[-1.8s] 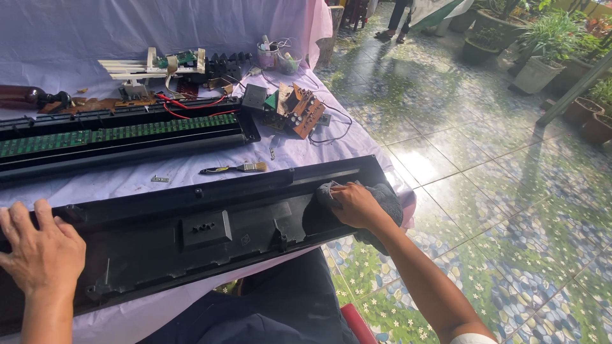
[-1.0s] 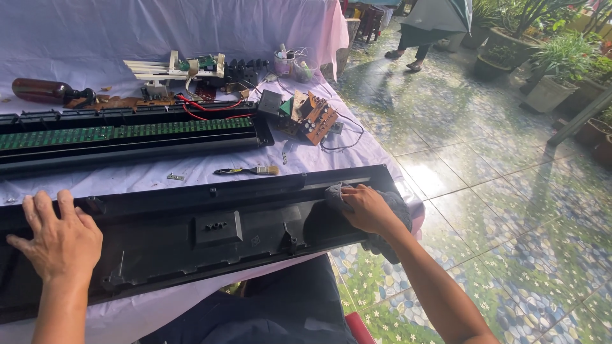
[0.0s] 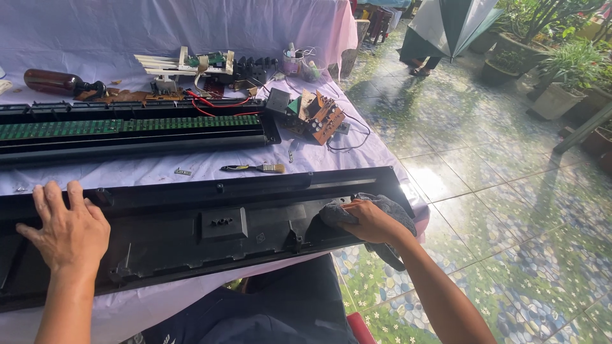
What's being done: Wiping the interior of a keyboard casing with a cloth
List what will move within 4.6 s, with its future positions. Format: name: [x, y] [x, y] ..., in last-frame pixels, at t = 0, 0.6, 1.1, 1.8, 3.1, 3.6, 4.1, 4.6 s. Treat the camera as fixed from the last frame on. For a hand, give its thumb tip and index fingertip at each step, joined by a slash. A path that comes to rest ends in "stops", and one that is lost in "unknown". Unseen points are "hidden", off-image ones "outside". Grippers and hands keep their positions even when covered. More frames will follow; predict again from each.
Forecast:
right hand: [340, 223]/[356, 223] [340, 223]/[355, 223] [338, 227]/[346, 227] [345, 212]/[350, 212] [343, 219]/[340, 211] [342, 217]/[350, 216] [341, 218]/[350, 217] [341, 218]/[345, 213]

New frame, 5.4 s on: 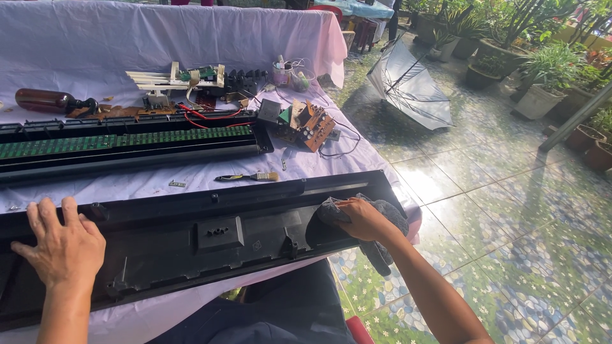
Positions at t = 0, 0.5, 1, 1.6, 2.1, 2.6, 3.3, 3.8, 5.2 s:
gray cleaning cloth: [373, 223] [373, 222] [372, 222] [376, 226] [360, 223] [371, 229] [355, 222] [359, 229] [336, 225]
right hand: [337, 222]/[345, 221] [336, 222]/[344, 220] [336, 222]/[341, 219] [342, 216]/[345, 213] [322, 225]/[321, 217] [342, 220]/[341, 214] [317, 221]/[317, 212] [347, 212]/[343, 209] [305, 219]/[311, 214]

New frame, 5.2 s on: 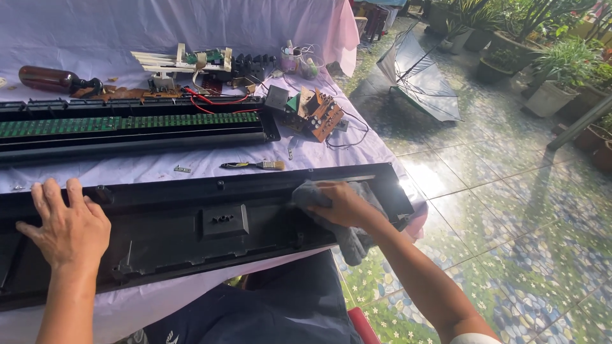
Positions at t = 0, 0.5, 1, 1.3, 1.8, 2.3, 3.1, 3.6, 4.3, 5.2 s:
gray cleaning cloth: [342, 218] [342, 216] [353, 226] [349, 220] [346, 225] [363, 219] [364, 217] [366, 206] [361, 210] [371, 219]
right hand: [312, 211]/[317, 206] [318, 219]/[315, 210] [337, 214]/[333, 205] [320, 220]/[326, 212] [329, 218]/[334, 213] [337, 198]/[341, 194] [341, 197]/[344, 194] [348, 182]/[338, 169] [354, 185]/[351, 177] [366, 199]/[369, 198]

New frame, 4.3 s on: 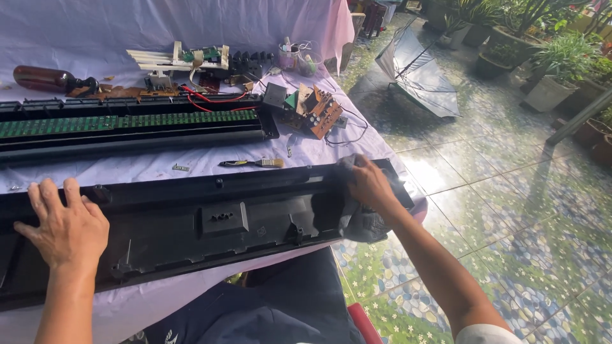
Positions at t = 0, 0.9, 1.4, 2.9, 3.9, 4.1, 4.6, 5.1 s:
gray cleaning cloth: [361, 204] [372, 214] [408, 218] [401, 219] [320, 198] [326, 200] [312, 207] [286, 227]
black plastic keyboard casing shell: [188, 226] [190, 230] [196, 234] [205, 234] [162, 236] [161, 233] [158, 236] [154, 235]
left hand: [83, 206]/[73, 188] [84, 204]/[72, 188] [90, 204]/[79, 185] [84, 204]/[79, 189] [37, 241]/[46, 241] [35, 238]/[44, 259] [38, 240]/[45, 271] [39, 239]/[48, 269]
right hand: [355, 179]/[352, 172] [367, 194]/[370, 193] [402, 182]/[406, 183] [388, 228]/[377, 205] [319, 182]/[317, 178] [279, 199]/[282, 193] [308, 205]/[311, 201] [261, 240]/[249, 233]

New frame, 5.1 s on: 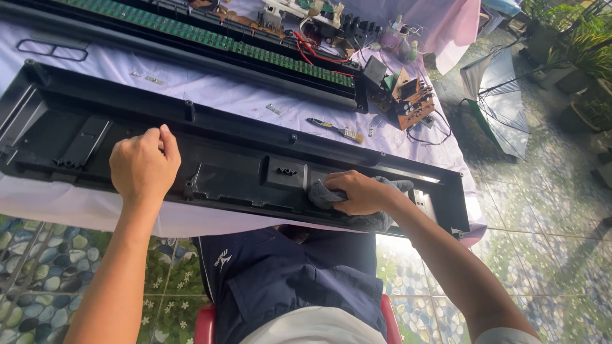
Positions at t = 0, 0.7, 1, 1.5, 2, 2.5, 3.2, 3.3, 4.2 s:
gray cleaning cloth: [361, 203] [317, 203] [318, 204] [314, 187] [299, 183] [273, 179] [200, 158] [207, 163] [267, 179]
black plastic keyboard casing shell: [245, 162] [240, 164] [237, 167] [237, 167] [230, 158] [225, 160] [218, 153] [216, 151] [227, 162]
left hand: [161, 128]/[159, 157] [162, 128]/[164, 154] [157, 127]/[162, 155] [149, 125]/[155, 152] [148, 124]/[157, 143] [132, 142]/[156, 155] [72, 142]/[60, 132] [58, 136]/[32, 125] [66, 148]/[84, 140]
right hand: [335, 205]/[324, 194] [270, 196]/[265, 193] [292, 195]/[285, 194] [286, 161]/[280, 154] [261, 168]/[260, 162] [232, 168]/[223, 155] [138, 158]/[126, 150] [162, 155]/[149, 149] [226, 173]/[220, 161]

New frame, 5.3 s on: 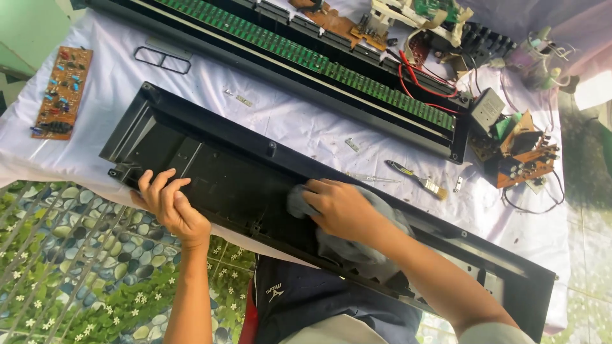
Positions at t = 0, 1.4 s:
gray cleaning cloth: [354, 233] [271, 203]
black plastic keyboard casing shell: [298, 212] [291, 223]
left hand: [174, 192]/[191, 183] [167, 194]/[167, 168]
right hand: [316, 218]/[308, 203] [228, 191]/[215, 181]

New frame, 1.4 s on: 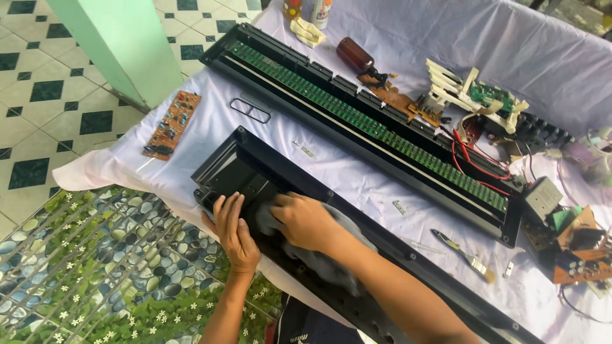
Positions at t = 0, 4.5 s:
gray cleaning cloth: [320, 247] [352, 244]
right hand: [284, 227]/[275, 216] [299, 220]/[298, 224]

